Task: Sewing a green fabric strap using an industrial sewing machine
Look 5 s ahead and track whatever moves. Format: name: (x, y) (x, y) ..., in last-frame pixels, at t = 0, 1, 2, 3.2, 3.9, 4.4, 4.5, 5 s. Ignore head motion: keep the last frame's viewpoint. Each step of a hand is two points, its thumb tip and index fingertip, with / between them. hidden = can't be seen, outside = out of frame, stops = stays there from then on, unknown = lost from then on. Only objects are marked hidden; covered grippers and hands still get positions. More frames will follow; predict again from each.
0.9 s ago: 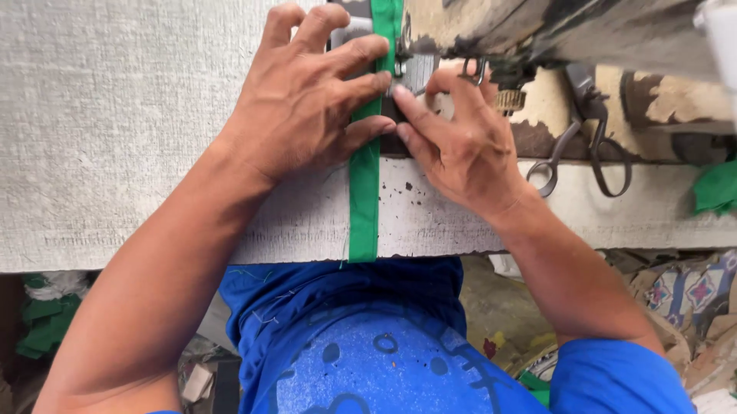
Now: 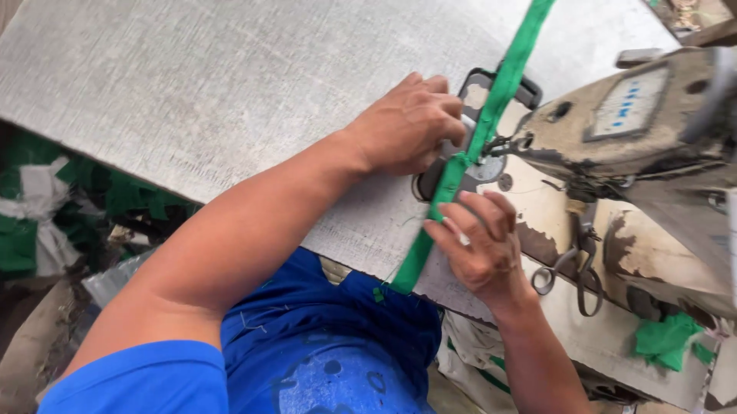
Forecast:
green fabric strap: (470, 155) (461, 157) (454, 164) (456, 152) stops
small black thread snips: hidden hidden hidden hidden (499, 229) (495, 220) (482, 217) (478, 211)
left hand: (441, 140)/(457, 152) (448, 172)/(444, 165) (444, 211)/(438, 202) (452, 192)/(448, 187) (454, 192)/(448, 190) (456, 192)/(454, 190) stops
right hand: (431, 220)/(426, 222) (440, 232)/(423, 230) (472, 202)/(463, 199) (575, 204)/(579, 219) (499, 241)/(511, 245) (501, 231)/(505, 240) (491, 229)/(493, 240) (482, 227)/(489, 233)

